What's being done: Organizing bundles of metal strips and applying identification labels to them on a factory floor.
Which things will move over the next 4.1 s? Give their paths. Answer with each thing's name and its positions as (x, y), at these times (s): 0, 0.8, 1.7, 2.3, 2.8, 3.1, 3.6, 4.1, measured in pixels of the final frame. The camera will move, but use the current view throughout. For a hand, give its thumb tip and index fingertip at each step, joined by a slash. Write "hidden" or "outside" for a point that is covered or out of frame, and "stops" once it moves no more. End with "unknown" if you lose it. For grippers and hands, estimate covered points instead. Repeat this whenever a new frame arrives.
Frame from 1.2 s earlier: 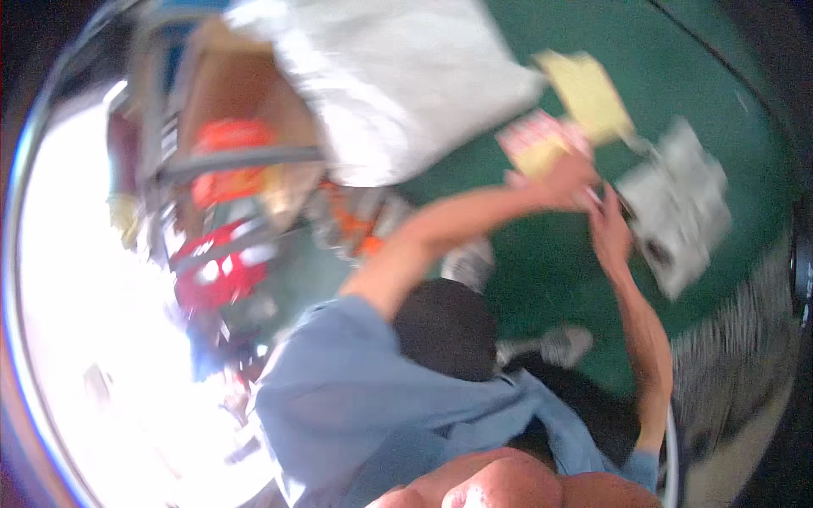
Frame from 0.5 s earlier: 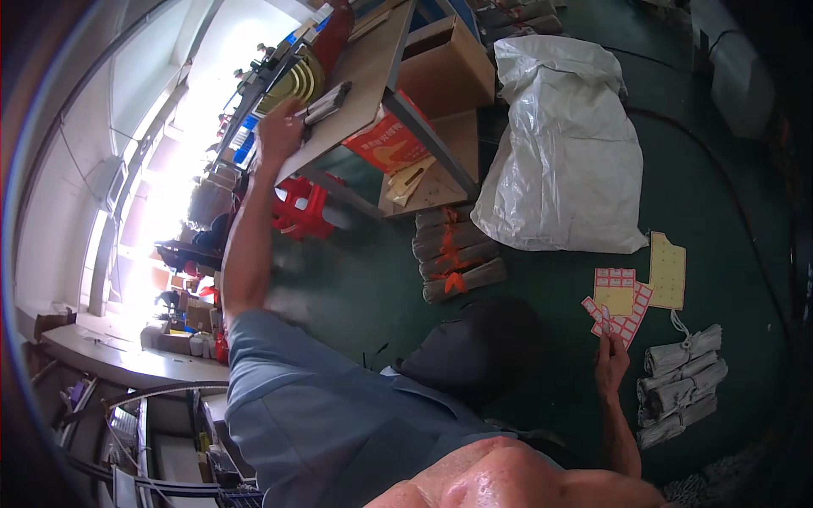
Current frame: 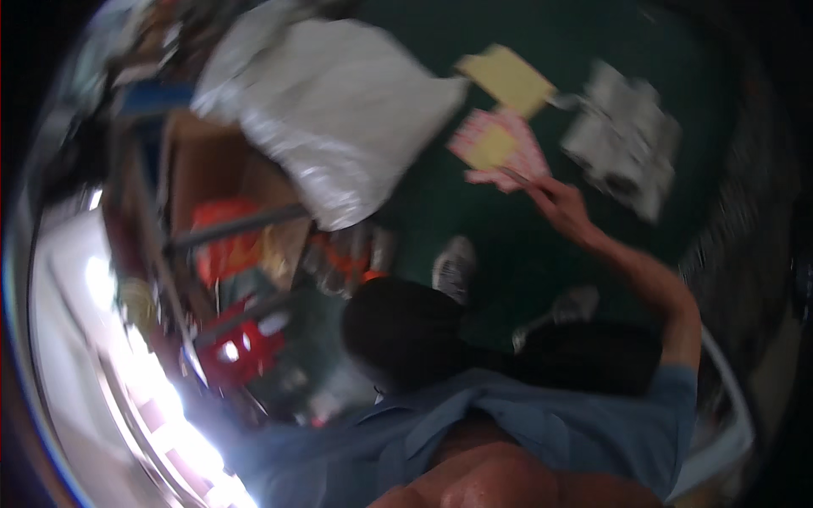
tied bundle of metal strips: (270, 247) (505, 200) (553, 221) stops
strip of red-bordered labels: (512, 175) (583, 173) (557, 204) (561, 205) (561, 205) (555, 205) (527, 196) (506, 215)
left hand: (175, 328)/(167, 319) (510, 220)/(509, 211) (553, 208)/(549, 206) (557, 209)/(555, 208) (558, 204)/(553, 202) (553, 206)/(544, 210) (525, 195)/(522, 198) (505, 212)/(504, 203)
right hand: (532, 191)/(530, 186) (588, 198)/(581, 192) (562, 208)/(562, 211) (565, 209)/(562, 211) (567, 204)/(562, 206) (564, 203)/(561, 206) (575, 202)/(571, 199) (579, 210)/(576, 207)

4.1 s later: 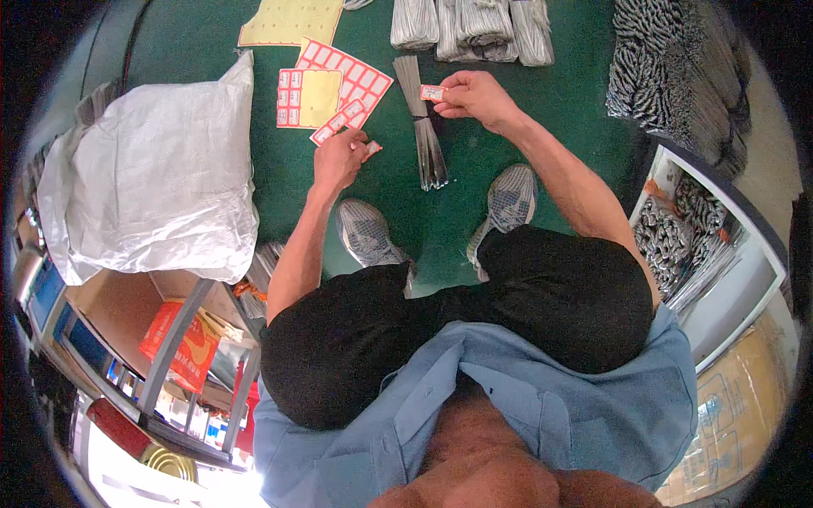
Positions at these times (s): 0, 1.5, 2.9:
left hand: (368, 147)/(362, 139) (412, 85)/(396, 90) (411, 84)/(409, 87)

